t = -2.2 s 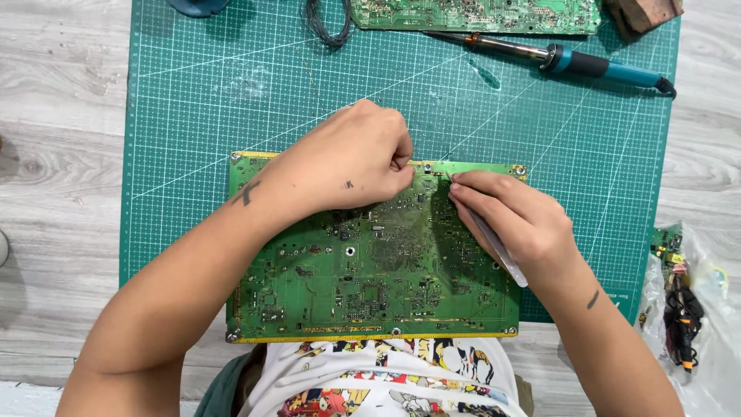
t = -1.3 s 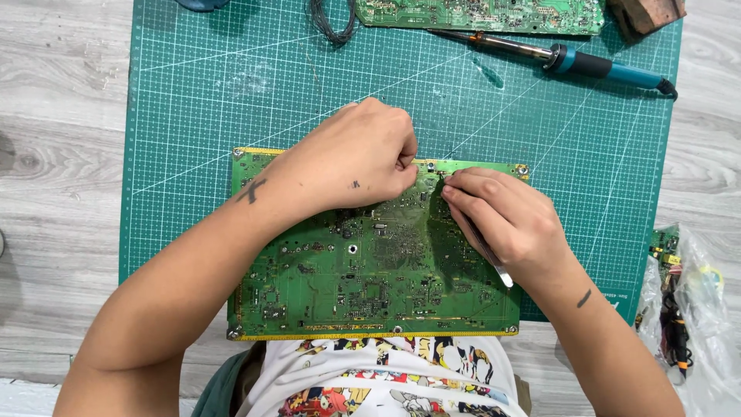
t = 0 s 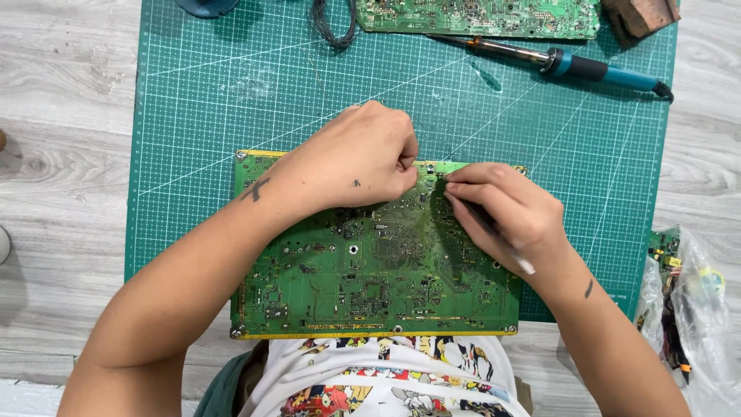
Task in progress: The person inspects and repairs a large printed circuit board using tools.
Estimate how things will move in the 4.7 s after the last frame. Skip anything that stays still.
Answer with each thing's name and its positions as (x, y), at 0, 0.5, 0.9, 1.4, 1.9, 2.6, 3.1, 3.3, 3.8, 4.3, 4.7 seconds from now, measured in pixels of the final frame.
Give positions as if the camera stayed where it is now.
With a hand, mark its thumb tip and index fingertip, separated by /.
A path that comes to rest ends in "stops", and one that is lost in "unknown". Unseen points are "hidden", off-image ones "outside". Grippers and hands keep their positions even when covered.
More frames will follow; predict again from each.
large green circuit board with yellow edges: (377, 250) (378, 249) (378, 248) (379, 247) (379, 246) (379, 244) (384, 236) stops
silver tweezers: (493, 232) (505, 207) (506, 199) (502, 197) (519, 194) (520, 188) (550, 164) (554, 168) (545, 166) (542, 167) (611, 109)
left hand: (405, 168)/(395, 169) (403, 167)/(392, 167) (404, 166)/(393, 165) (406, 167)/(389, 166) (407, 167)/(387, 164) (406, 164)/(385, 162) (411, 151)/(390, 149) (416, 153)/(393, 151) (409, 156)/(392, 151) (404, 152)/(371, 149) (405, 148)/(376, 149)
right hand: (453, 198)/(455, 189) (453, 190)/(459, 178) (460, 188)/(460, 177) (460, 193)/(455, 178) (462, 184)/(466, 176) (461, 180)/(466, 171) (479, 164)/(482, 158) (482, 167)/(488, 161) (476, 168)/(479, 162) (475, 168)/(474, 157) (539, 115)/(533, 128)

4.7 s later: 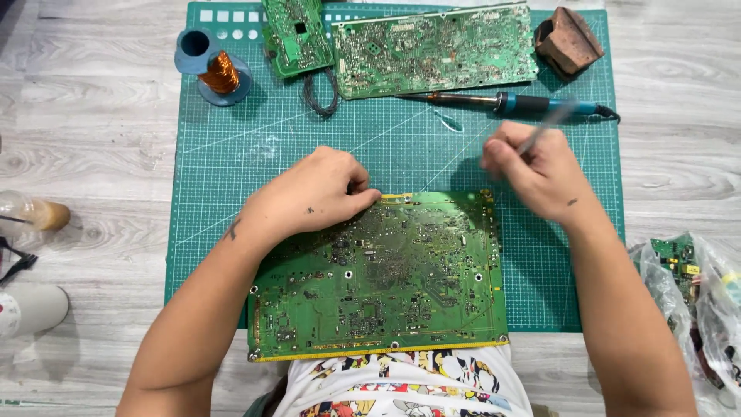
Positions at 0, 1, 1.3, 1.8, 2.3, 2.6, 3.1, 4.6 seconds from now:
large green circuit board with yellow edges: (377, 273) (375, 276) (383, 286) (377, 271) (377, 271) (377, 271) (375, 271) (376, 224)
silver tweezers: (533, 139) (508, 175) stops
blue spool of copper wire: (215, 70) (215, 70) (215, 70) (212, 67) (226, 50) (215, 67) stops
thin strand of copper wire: hidden (231, 185) (244, 184) (262, 183) (278, 182) (303, 199) (342, 226) (339, 155)
left hand: (374, 196)/(353, 200) (302, 240)/(300, 217) (292, 228)/(287, 218) (180, 90)/(229, 39) (258, 42)/(206, 17) (357, 273)/(366, 213) (322, 247)/(320, 235) (315, 144)/(307, 141)
right hand: (486, 154)/(487, 165) (407, 215)/(398, 185) (331, 229)/(322, 208) (317, 241)/(313, 224) (348, 260)/(321, 245) (363, 257)/(347, 244) (403, 211)/(394, 195) (439, 249)/(433, 186)

